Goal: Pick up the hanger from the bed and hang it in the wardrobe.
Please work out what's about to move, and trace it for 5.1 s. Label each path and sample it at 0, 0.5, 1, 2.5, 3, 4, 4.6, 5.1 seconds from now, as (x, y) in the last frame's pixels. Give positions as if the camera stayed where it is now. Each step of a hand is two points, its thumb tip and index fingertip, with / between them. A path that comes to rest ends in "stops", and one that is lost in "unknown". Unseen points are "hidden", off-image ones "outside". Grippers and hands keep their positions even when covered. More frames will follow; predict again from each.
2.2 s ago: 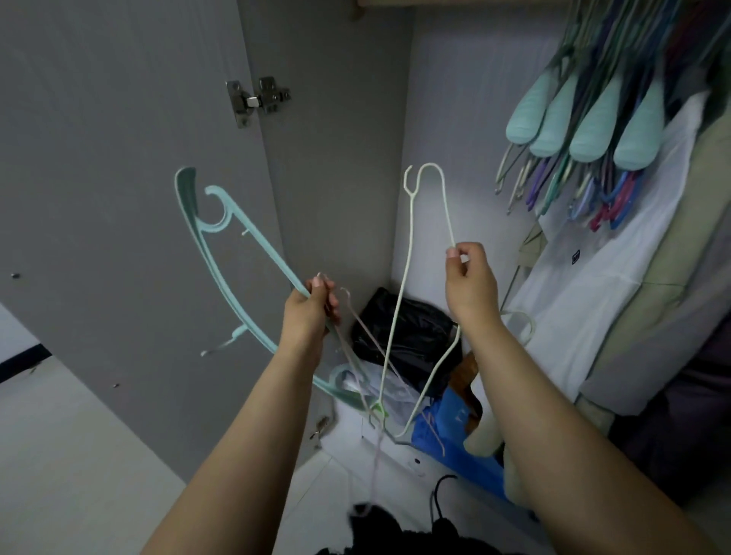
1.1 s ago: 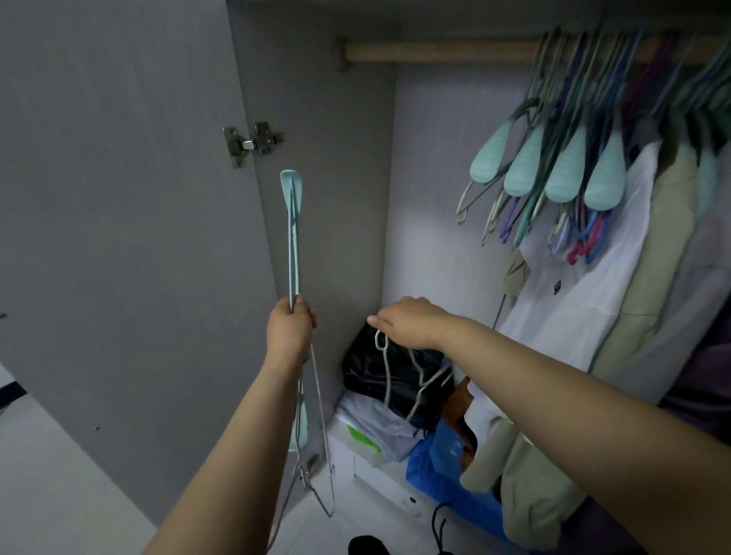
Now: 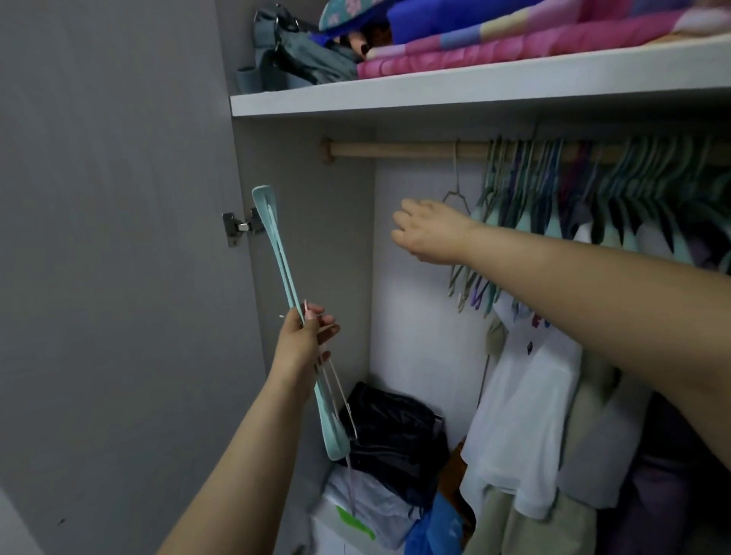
cream wire hanger: (455, 217) (449, 242) (449, 242) (449, 242) (449, 242) (449, 242) hidden hidden
pink wire hanger: (337, 395) (360, 391) (345, 401) (404, 226) (367, 217) (367, 217) (367, 217) hidden
mint plastic hanger: (297, 315) (294, 315) (293, 314) (300, 290) (338, 311) (371, 293) (407, 208) (442, 232)
left hand: (311, 308)/(322, 311) (310, 313)/(317, 316) (301, 320)/(299, 322) (269, 289)/(281, 280) (315, 320)/(321, 308) (353, 257)/(344, 248) (327, 279)/(329, 282) (328, 304)/(332, 308)
right hand: (439, 252)/(427, 243) (369, 331)/(371, 266) (394, 471)/(393, 377) (439, 230)/(429, 256) (356, 352)/(340, 360) (379, 318)/(372, 325) (397, 201)/(390, 210) (425, 230)/(431, 232)

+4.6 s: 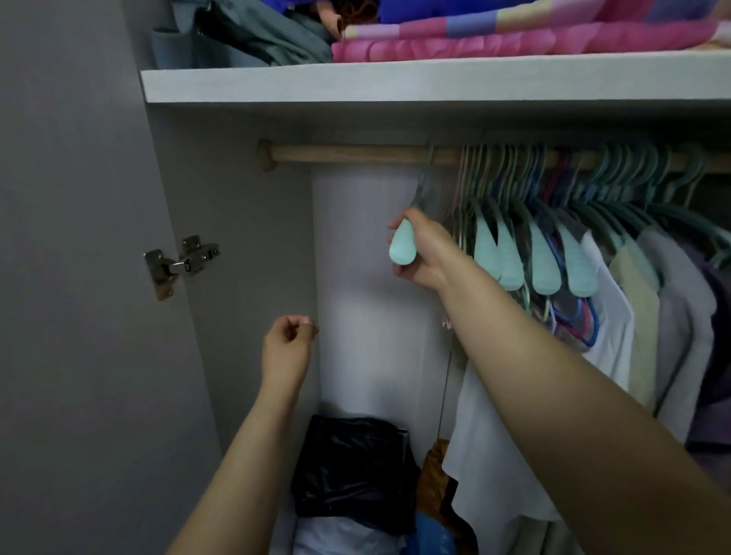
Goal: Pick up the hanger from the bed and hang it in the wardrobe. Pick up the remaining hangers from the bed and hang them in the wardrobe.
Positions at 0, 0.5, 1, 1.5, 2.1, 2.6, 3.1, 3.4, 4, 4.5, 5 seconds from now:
mint plastic hanger: (411, 227) (449, 251) hidden hidden hidden hidden hidden hidden hidden hidden hidden
left hand: (306, 321)/(312, 325) (317, 355)/(326, 360) outside unknown
right hand: (396, 218)/(390, 230) (432, 250)/(431, 251) outside unknown

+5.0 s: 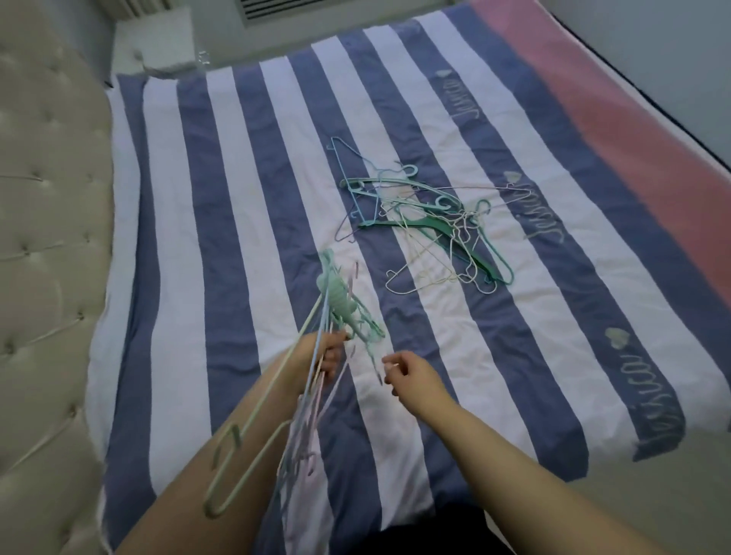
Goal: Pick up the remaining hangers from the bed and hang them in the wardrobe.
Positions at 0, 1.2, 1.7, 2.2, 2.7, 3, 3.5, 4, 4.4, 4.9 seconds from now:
bunch of tangled hangers: (320, 355) (398, 413) (437, 437) (424, 380) (439, 337) (465, 316) (487, 269) (539, 274) (623, 274) (592, 341)
mint plastic hanger: hidden hidden hidden outside outside (557, 538) (561, 451) (555, 479) (549, 502) (489, 537)
white wire hanger: hidden hidden hidden hidden hidden hidden hidden hidden (721, 53) (668, 140)
large pale green wire hanger: (274, 400) (248, 505) (242, 492) (275, 449) (265, 413) (313, 396) (411, 358) (484, 317) (656, 364) (603, 415)
left hand: (344, 334)/(339, 340) (455, 423)/(450, 408) (514, 427)/(557, 417) (488, 347)/(502, 342) (494, 332)/(506, 320) (528, 282)/(531, 273) (537, 223)/(518, 227) (651, 143)/(642, 168) (721, 189)/(698, 211) (638, 253)/(641, 268)
right hand: (385, 364)/(383, 365) (513, 397)/(498, 382) (533, 417)/(547, 353) (560, 378)/(578, 385) (646, 234)/(630, 267) (692, 190)/(689, 253) (678, 154)/(656, 211) (647, 184)/(571, 210) (673, 204)/(595, 211) (620, 278)/(582, 263)

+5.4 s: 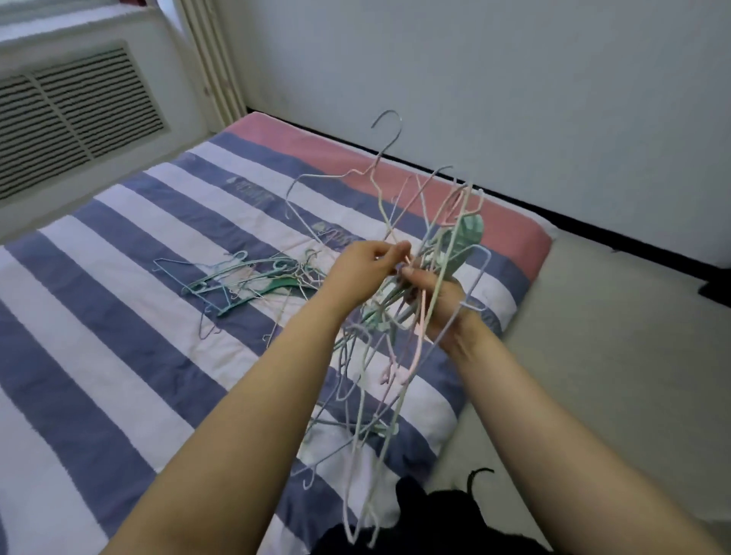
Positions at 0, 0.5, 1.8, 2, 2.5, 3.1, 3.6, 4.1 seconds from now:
bunch of tangled hangers: (405, 320) (519, 329) (703, 428) outside outside outside outside hidden
mint plastic hanger: (348, 427) (359, 399) (428, 290) (527, 358) outside outside outside hidden
white wire hanger: (348, 206) (466, 233) (683, 338) outside outside outside outside hidden
large pale green wire hanger: (405, 366) (554, 383) (704, 492) (730, 549) outside outside outside hidden
left hand: (407, 243)/(407, 265) (303, 355)/(293, 333) (447, 311)/(450, 310) (536, 353)/(540, 362) outside outside outside unknown
right hand: (401, 274)/(397, 261) (553, 254)/(535, 253) outside outside outside unknown

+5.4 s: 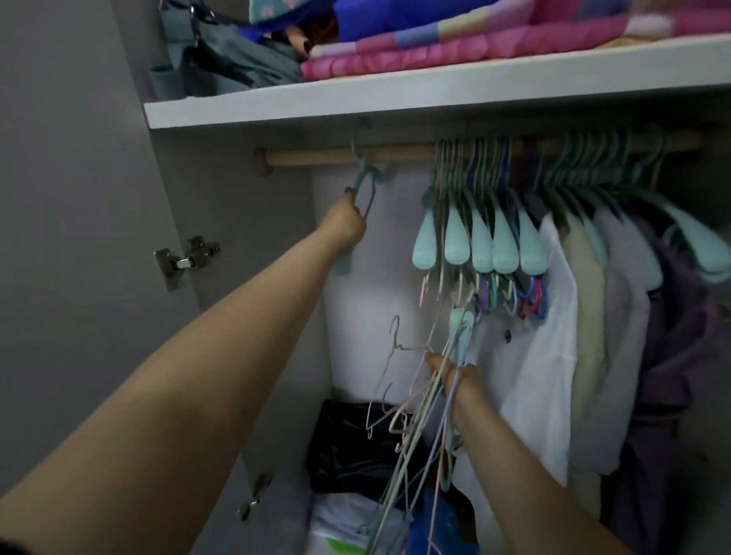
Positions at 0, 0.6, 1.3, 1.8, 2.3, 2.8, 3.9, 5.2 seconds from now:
bunch of tangled hangers: (432, 400) (451, 408) (423, 453) (411, 462) (437, 442) (447, 427) (417, 452) (404, 461)
mint plastic hanger: (359, 206) (413, 241) stops
white wire hanger: (397, 372) (409, 376) (345, 406) (307, 391) (334, 230) (403, 245) (405, 287) (405, 287)
large pale green wire hanger: (411, 441) (442, 436) (437, 492) (413, 503) (442, 467) (452, 459) (395, 488) (344, 468)
left hand: (354, 208)/(347, 182) (408, 212)/(400, 209) (398, 392)/(403, 403) (347, 380)/(354, 383) (330, 249)/(348, 251) (390, 248)/(410, 253) (373, 490)/(378, 455) (355, 432)/(357, 436)
right hand: (426, 354)/(435, 362) (439, 360)/(444, 360) (404, 402)/(400, 413) (399, 415)/(403, 422) (423, 396)/(431, 400) (432, 378)/(437, 380) (412, 401)/(415, 405) (385, 408)/(396, 406)

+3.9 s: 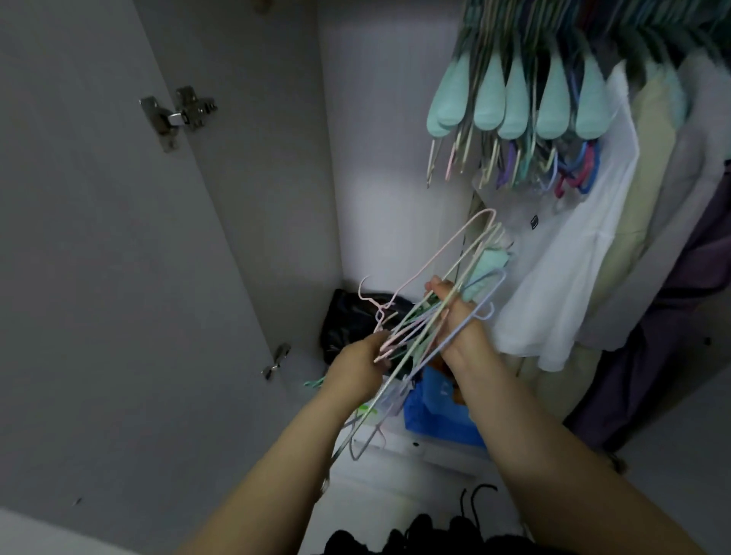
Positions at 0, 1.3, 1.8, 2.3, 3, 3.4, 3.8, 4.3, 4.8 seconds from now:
bunch of tangled hangers: (428, 326) (415, 333) (415, 326) (404, 329) (413, 334) (397, 320) (411, 326) (398, 341) (384, 327)
large pale green wire hanger: (405, 355) (360, 333) (343, 339) (298, 331) (309, 310) (317, 307) (305, 297) (282, 350) (333, 322)
left hand: (384, 357)/(390, 328) (371, 303)/(373, 306) (354, 294)/(355, 308) (299, 289)/(300, 300) (301, 263)/(315, 273) (334, 250)/(341, 264) (299, 235)/(316, 251) (263, 274)/(272, 284) (337, 372)/(297, 348)
right hand: (428, 280)/(431, 284) (400, 286)/(411, 286) (413, 287)/(421, 292) (408, 286)/(412, 290) (412, 293)/(412, 285) (381, 306)/(377, 294) (394, 306)/(401, 294) (386, 295)/(386, 295) (388, 282)/(403, 282)

